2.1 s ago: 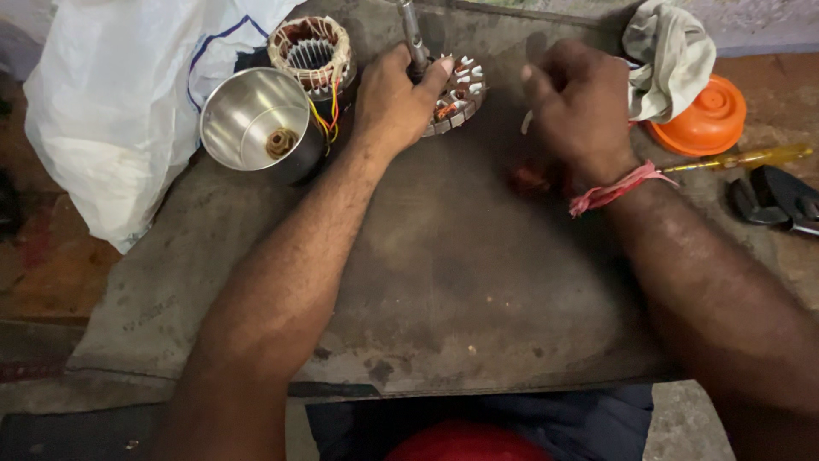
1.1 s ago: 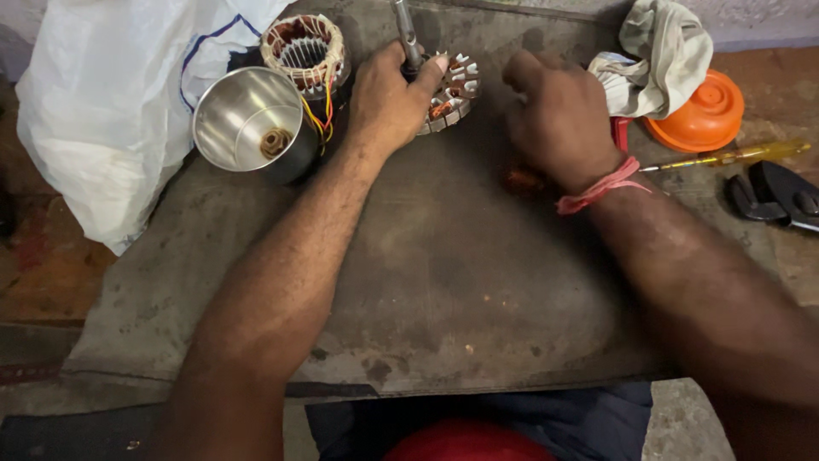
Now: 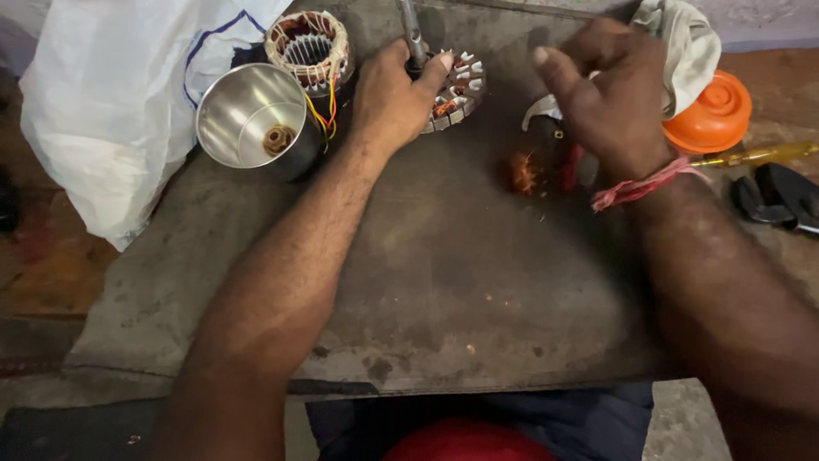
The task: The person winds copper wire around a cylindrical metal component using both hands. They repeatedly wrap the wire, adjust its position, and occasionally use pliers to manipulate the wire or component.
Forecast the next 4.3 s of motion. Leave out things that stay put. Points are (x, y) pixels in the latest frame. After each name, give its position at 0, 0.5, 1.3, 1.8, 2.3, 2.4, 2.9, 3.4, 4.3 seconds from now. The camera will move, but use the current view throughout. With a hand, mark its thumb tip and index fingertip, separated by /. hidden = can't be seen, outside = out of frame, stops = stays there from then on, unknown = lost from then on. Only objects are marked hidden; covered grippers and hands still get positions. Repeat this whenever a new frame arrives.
left hand: (448, 58)/(424, 58) (449, 58)/(424, 56) (446, 57)/(425, 57) (448, 58)/(425, 59) (447, 58)/(423, 59) (447, 58)/(423, 58) (447, 57)/(425, 56) (436, 45)/(424, 51) (444, 49)/(414, 72)
right hand: (542, 65)/(562, 78) (486, 134)/(503, 118) (497, 104)/(507, 81) (495, 95)/(511, 87) (492, 155)/(493, 152) (504, 128)/(511, 125) (513, 110)/(526, 100) (595, 61)/(563, 115) (513, 119)/(530, 85)

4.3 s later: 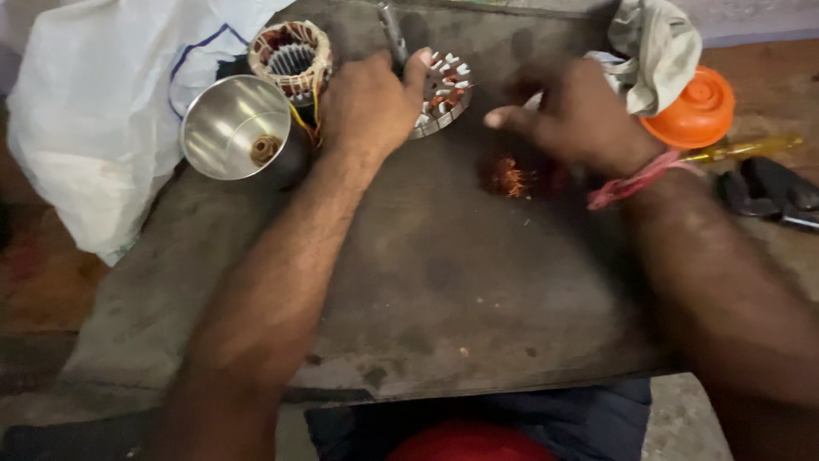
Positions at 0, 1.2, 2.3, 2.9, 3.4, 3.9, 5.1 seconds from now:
copper wire bundle: (509, 177) (509, 177) (511, 167) (403, 35) (451, 64) (448, 62) (478, 93)
left hand: (427, 54)/(399, 78) (427, 58)/(399, 78) (522, 202)/(510, 137) (423, 65)/(415, 14) (465, 89)/(446, 30) (453, 87)/(446, 37) (465, 107)/(481, 75)
right hand: (498, 122)/(513, 88) (525, 119)/(543, 102) outside/(622, 17) outside unknown

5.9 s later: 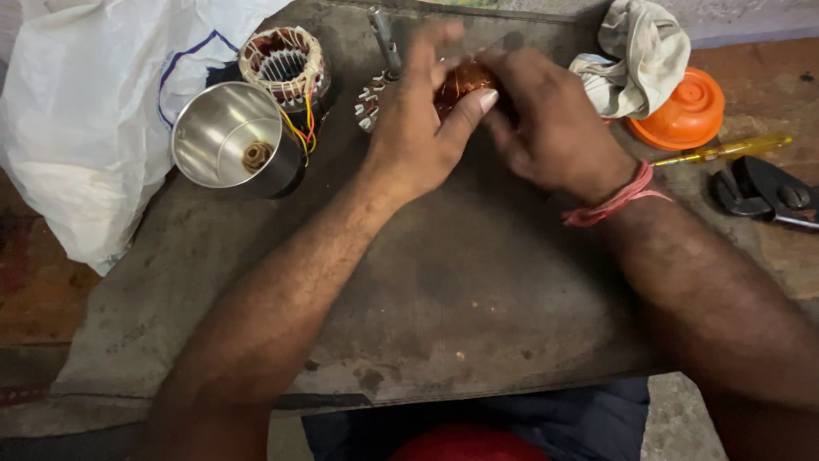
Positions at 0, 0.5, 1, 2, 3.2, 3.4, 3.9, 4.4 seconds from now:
copper wire bundle: (466, 87) (455, 72) (446, 63) (434, 63) (471, 70) (474, 69) (492, 134) (467, 90)
left hand: (488, 97)/(464, 33) (466, 70)/(459, 43) (445, 51)/(440, 37) (459, 65)/(433, 22) (485, 92)/(448, 57) (484, 96)/(444, 56) (496, 141)/(498, 98) (477, 103)/(470, 68)
right hand: (486, 115)/(481, 55) (479, 114)/(494, 28) (525, 65)/outside (460, 140)/(465, 117) (586, 47)/outside (499, 127)/(461, 64) (516, 79)/(528, 94) (509, 97)/(526, 110)

